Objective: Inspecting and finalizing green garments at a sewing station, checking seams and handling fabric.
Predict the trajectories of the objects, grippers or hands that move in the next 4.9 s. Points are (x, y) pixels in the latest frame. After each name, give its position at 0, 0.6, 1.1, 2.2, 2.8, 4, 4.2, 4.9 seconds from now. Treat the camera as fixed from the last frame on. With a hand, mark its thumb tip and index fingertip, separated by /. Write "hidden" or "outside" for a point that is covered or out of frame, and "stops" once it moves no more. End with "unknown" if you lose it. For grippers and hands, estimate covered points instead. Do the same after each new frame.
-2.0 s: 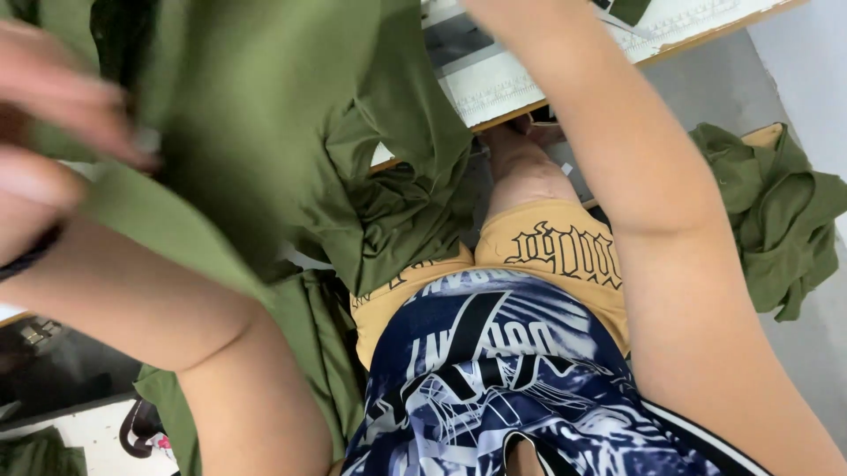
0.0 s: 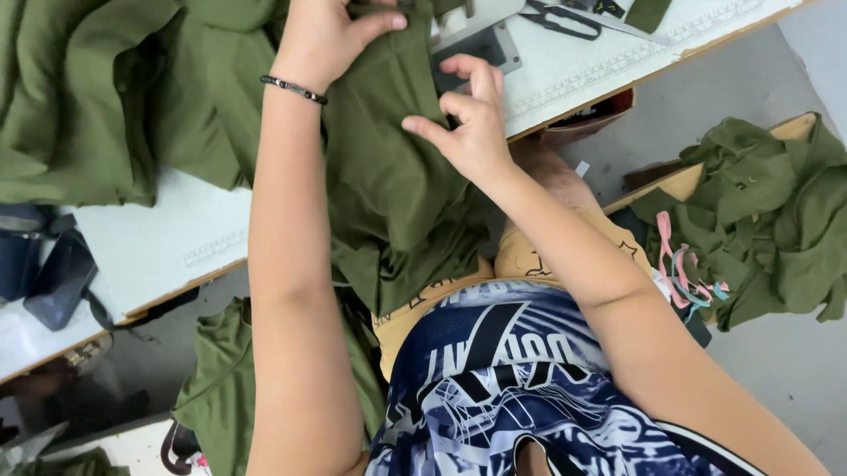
olive green shirt: (384, 152) (389, 152) (394, 140) (284, 152) (298, 153) (299, 126) (310, 127) (316, 137)
left hand: (399, 20)/(388, 5) (381, 27)/(372, 26) unknown
right hand: (406, 120)/(452, 130) (433, 154)/(451, 160) (438, 102)/(447, 112) (428, 210)/(411, 178) (484, 182)/(471, 181) (443, 119)/(444, 133) (456, 152)/(470, 153) (453, 116)/(447, 123)

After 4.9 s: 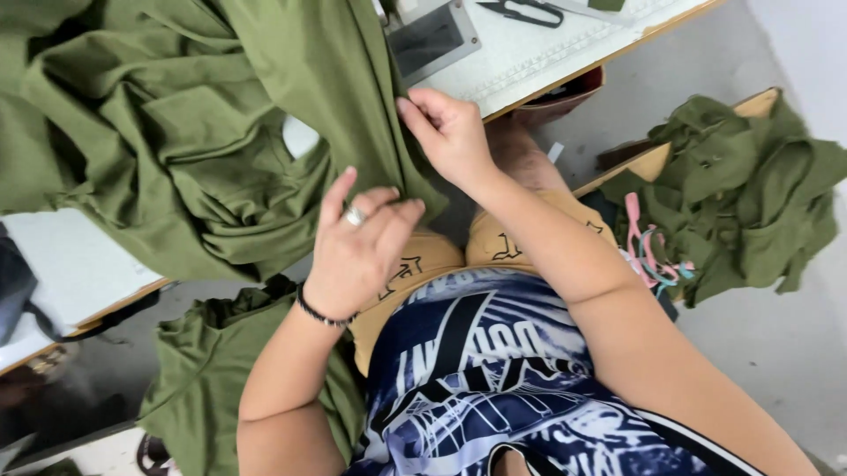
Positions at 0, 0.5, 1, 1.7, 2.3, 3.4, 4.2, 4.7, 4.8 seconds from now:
olive green shirt: (251, 132) (237, 119) (243, 124) (250, 127) (244, 112) (209, 136) (211, 151) (212, 162) (212, 165)
left hand: (406, 217)/(417, 208) (401, 143)/(411, 139) (407, 146)/(419, 140) (404, 143)/(418, 133) (410, 134)/(408, 122) (323, 100)/(324, 91) unknown
right hand: (404, 103)/(399, 111) (410, 86)/(401, 85) (423, 148)/(432, 94) (427, 142)/(438, 102) (431, 135)/(441, 104) (398, 57)/(410, 50) (448, 101)/(483, 21) (562, 46)/(553, 41) (451, 143)/(441, 145)

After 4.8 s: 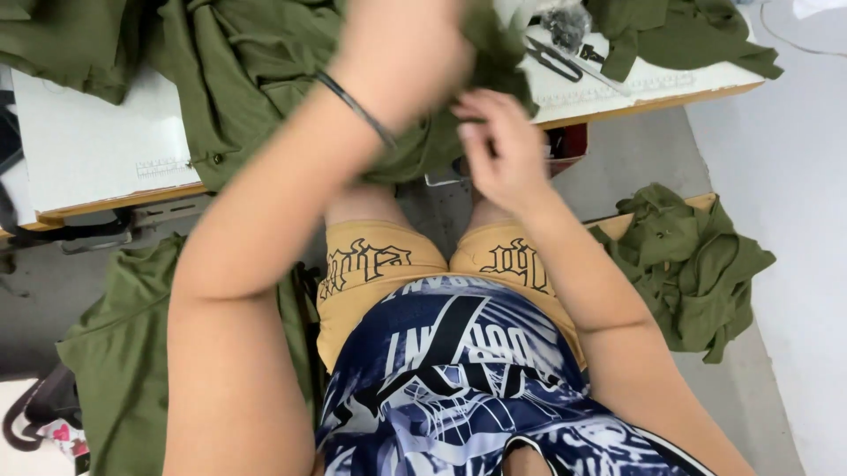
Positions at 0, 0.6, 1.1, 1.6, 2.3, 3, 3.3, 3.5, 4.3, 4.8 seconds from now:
olive green shirt: (298, 79) (644, 160) (507, 134) (400, 152) (383, 117) (403, 107) (395, 115) (387, 107) (389, 104) (381, 96)
left hand: (526, 112)/(507, 107) (580, 113)/(542, 127) (350, 107)/(304, 111) (417, 49)/(435, 34) outside outside outside outside outside outside
right hand: (504, 118)/(494, 118) (673, 127)/(624, 68) (691, 60)/outside outside (427, 97)/(454, 53) (432, 67)/(429, 64) (439, 84)/(462, 97) (430, 103)/(441, 89) (415, 62)/(426, 79) (410, 74)/(413, 58)

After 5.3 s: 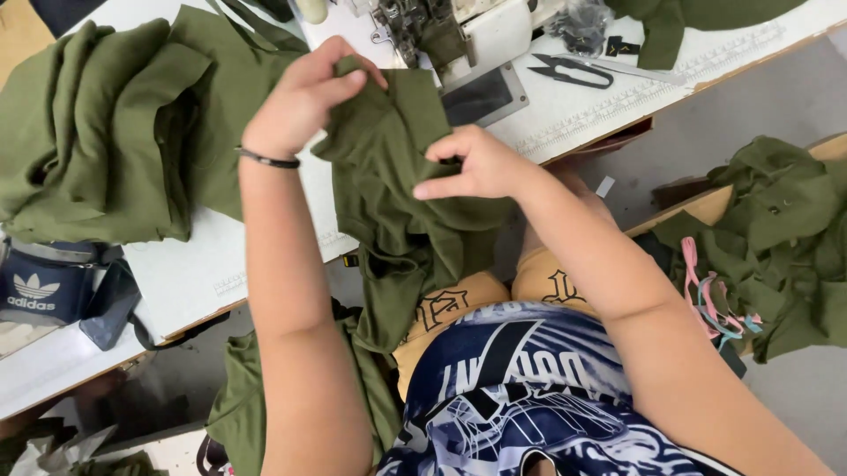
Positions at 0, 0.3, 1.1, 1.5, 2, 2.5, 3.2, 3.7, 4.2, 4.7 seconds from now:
olive green shirt: (397, 192) (398, 188) (403, 193) (409, 197) (405, 197) (396, 194) (425, 174) (409, 161) (358, 154) (395, 180)
left hand: (358, 78)/(352, 81) (320, 104)/(325, 104) (381, 72)/(367, 78) (397, 89)/(376, 75) (391, 81)/(382, 83) (390, 77)/(385, 86) (387, 56)/(382, 74) (365, 23)/(344, 36) (220, 120)/(210, 79) (415, 80)/(413, 76)
right hand: (417, 190)/(439, 186) (408, 141)/(422, 145) (442, 170)/(471, 171) (419, 132)/(434, 142) (423, 141)/(433, 150) (436, 158)/(455, 178) (462, 116)/(468, 136) (428, 89)/(472, 122) (429, 101)/(437, 79) (429, 165)/(437, 156)

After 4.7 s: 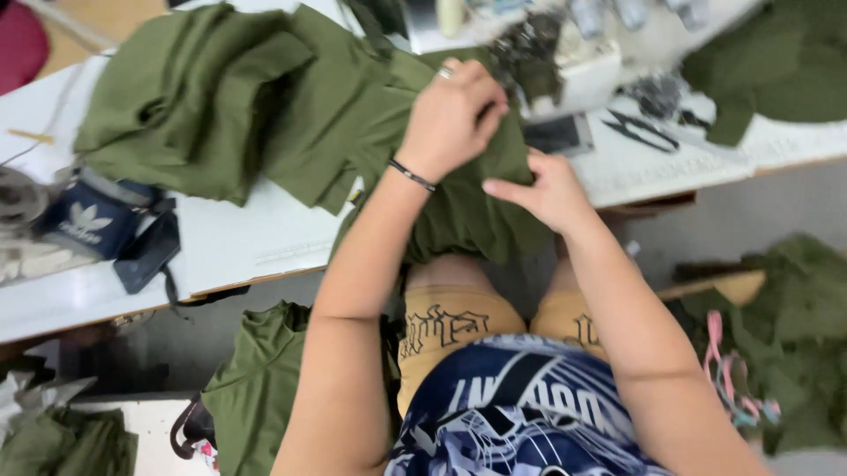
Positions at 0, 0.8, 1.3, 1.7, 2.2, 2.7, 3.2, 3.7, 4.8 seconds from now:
olive green shirt: (457, 192) (470, 181) (455, 130) (389, 171) (407, 244) (418, 274) (426, 262) (422, 211) (360, 150)
left hand: (500, 108)/(499, 104) (495, 106)/(504, 108) (494, 163)/(516, 151) (261, 160)/(265, 167) (429, 282)/(475, 266) (416, 324)/(386, 305) (414, 328)/(389, 310) (406, 299)/(386, 279) (452, 145)/(419, 168)
right hand: (490, 186)/(498, 180) (497, 216)/(525, 237) (491, 205)/(513, 226) (514, 293)/(544, 309) (536, 335)/(551, 354) (546, 343)/(545, 347) (545, 352)/(555, 353) (542, 296)/(548, 283) (511, 131)/(522, 127)

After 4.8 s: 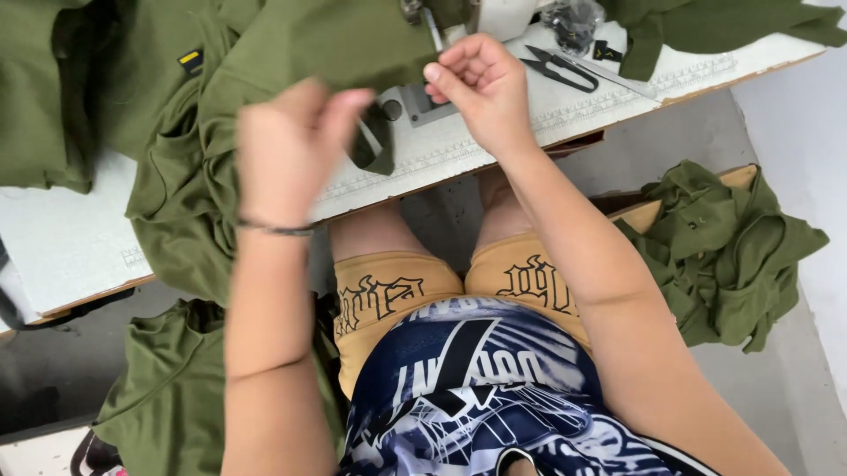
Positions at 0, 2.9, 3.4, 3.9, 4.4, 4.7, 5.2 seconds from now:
olive green shirt: (238, 106) (295, 111) stops
pile of green fabric pieces: (708, 20) hidden (608, 7) (600, 1) (690, 1) outside outside
left hand: (360, 94)/(324, 126) (634, 109)/(632, 110) (665, 35)/(658, 39) (672, 14)/(663, 23) (663, 8)/(654, 8) (648, 17)/(660, 19) (653, 26)/(648, 35)

